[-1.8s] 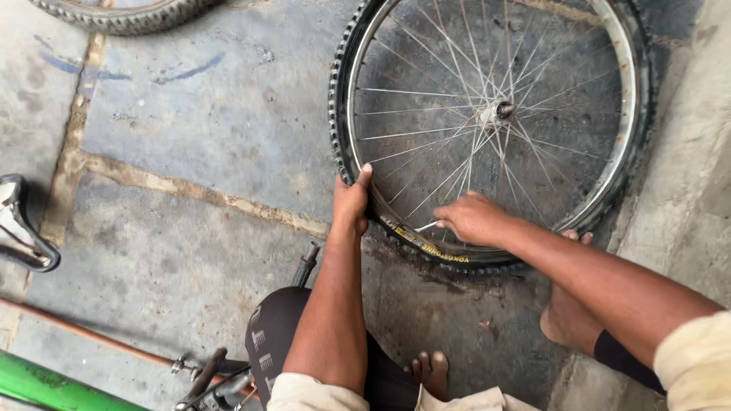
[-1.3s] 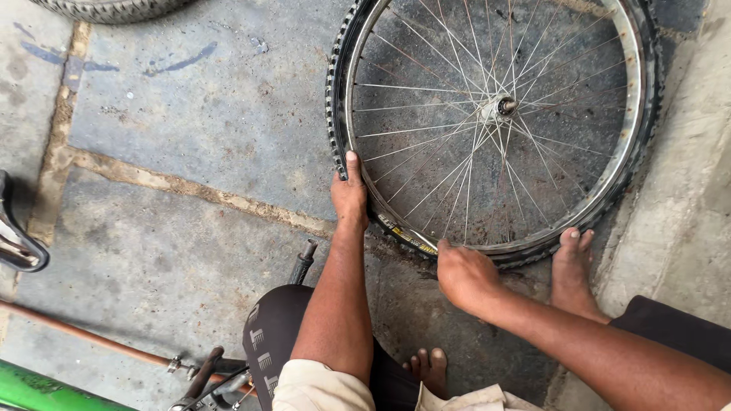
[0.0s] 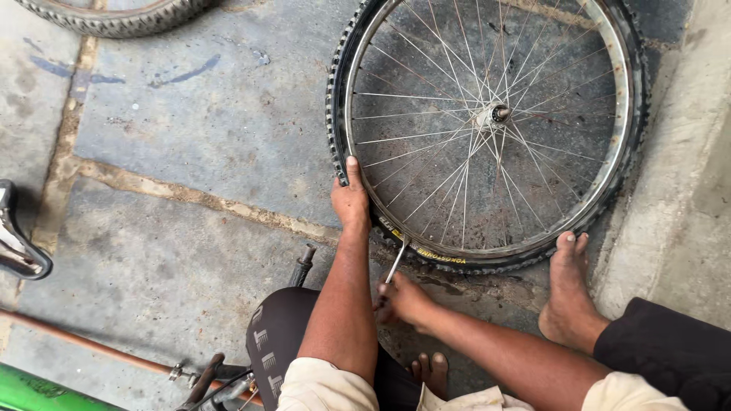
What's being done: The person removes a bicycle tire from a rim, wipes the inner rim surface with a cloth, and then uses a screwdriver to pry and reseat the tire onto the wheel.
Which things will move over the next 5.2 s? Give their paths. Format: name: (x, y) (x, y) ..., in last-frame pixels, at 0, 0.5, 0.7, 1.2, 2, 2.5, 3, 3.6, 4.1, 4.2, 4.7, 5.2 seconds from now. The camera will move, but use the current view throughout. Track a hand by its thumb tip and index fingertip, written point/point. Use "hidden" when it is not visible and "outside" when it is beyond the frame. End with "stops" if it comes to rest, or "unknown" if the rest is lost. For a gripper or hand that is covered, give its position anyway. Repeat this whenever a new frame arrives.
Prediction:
spoked bicycle wheel with black tire: (489, 114) (468, 113) (462, 113) (478, 101) (495, 82) (484, 84) (483, 71) (477, 78) (474, 81) stops
small metal tire lever: (395, 264) (415, 315) hidden hidden hidden hidden hidden hidden hidden hidden hidden hidden
left hand: (353, 161)/(354, 175) (345, 153)/(333, 172) (350, 149)/(341, 164) (359, 128)/(341, 140) (398, 194)/(382, 196) (410, 197)/(384, 198) (399, 187)/(375, 193) (390, 182)/(356, 193) (383, 195)/(354, 194) (388, 209)/(355, 206) (392, 217)/(353, 218) (390, 212)/(369, 210)
right hand: (386, 286)/(386, 291) (444, 336)/(434, 327) (624, 276)/(617, 269) (632, 239)/(617, 225) (441, 223)/(437, 197) (438, 229)/(428, 213) (441, 220)/(431, 207) (437, 198)/(428, 200) (418, 198)/(407, 201) (411, 199)/(402, 201) (404, 196)/(403, 199) (401, 194)/(402, 197)

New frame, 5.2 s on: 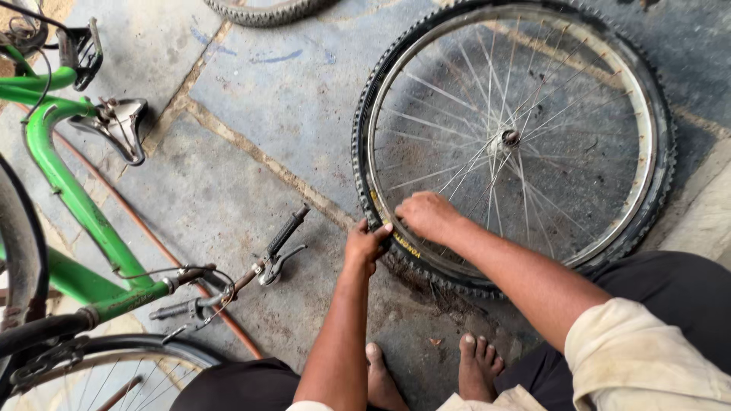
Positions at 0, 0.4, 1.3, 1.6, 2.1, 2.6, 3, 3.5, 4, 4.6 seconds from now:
left hand: (390, 225)/(380, 219) (388, 227)/(381, 221) (384, 227)/(374, 221) (387, 226)/(379, 219) (390, 224)/(379, 218) (392, 224)/(382, 218) (394, 228)/(386, 221) (399, 232)/(391, 221) (397, 231)/(388, 222) (403, 233)/(393, 223)
right hand: (408, 216)/(409, 219) (401, 218)/(402, 217) (411, 223)/(397, 216) (407, 217)/(401, 213) (410, 222)/(401, 213) (391, 257)/(411, 209) (404, 255)/(411, 220) (406, 254)/(411, 219) (423, 228)/(409, 219) (422, 222)/(416, 226)

